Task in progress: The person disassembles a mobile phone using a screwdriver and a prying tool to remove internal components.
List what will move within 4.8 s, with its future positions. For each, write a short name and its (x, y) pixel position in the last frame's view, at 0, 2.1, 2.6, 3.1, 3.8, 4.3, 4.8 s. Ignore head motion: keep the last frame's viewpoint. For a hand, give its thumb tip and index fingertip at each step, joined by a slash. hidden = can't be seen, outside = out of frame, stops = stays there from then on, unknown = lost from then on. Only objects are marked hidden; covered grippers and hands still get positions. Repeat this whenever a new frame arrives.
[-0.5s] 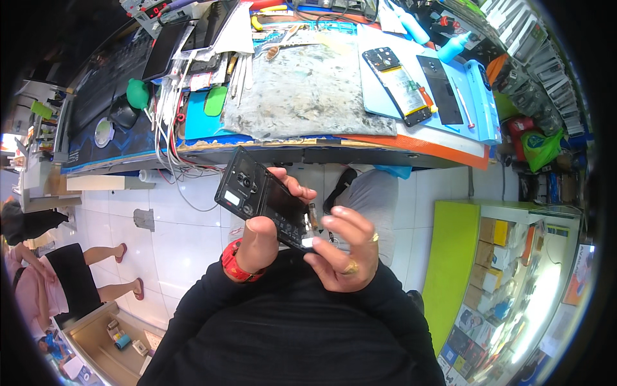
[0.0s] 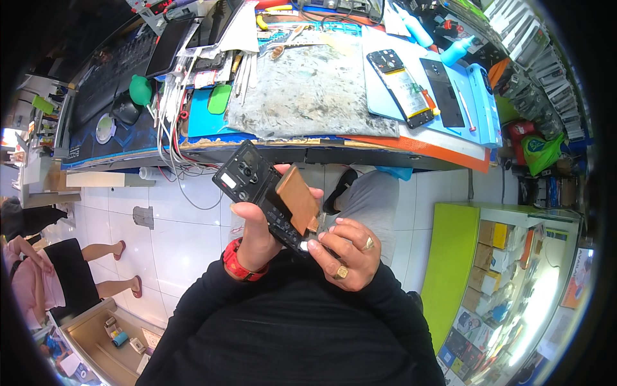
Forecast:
black smartphone with open back: (266, 198) (281, 197) (283, 198) (287, 201) (287, 203) (291, 203) (293, 204)
left hand: (226, 209)/(291, 167) (226, 167)/(303, 164) (231, 165)/(307, 166) (239, 165)/(305, 161) (239, 167)/(312, 175) (243, 169)/(308, 164) (243, 169)/(314, 170)
right hand: (319, 247)/(313, 243) (313, 240)/(313, 221) (328, 225)/(320, 217) (341, 219)/(332, 212) (340, 222)/(338, 209) (289, 251)/(303, 206) (284, 261)/(296, 207)

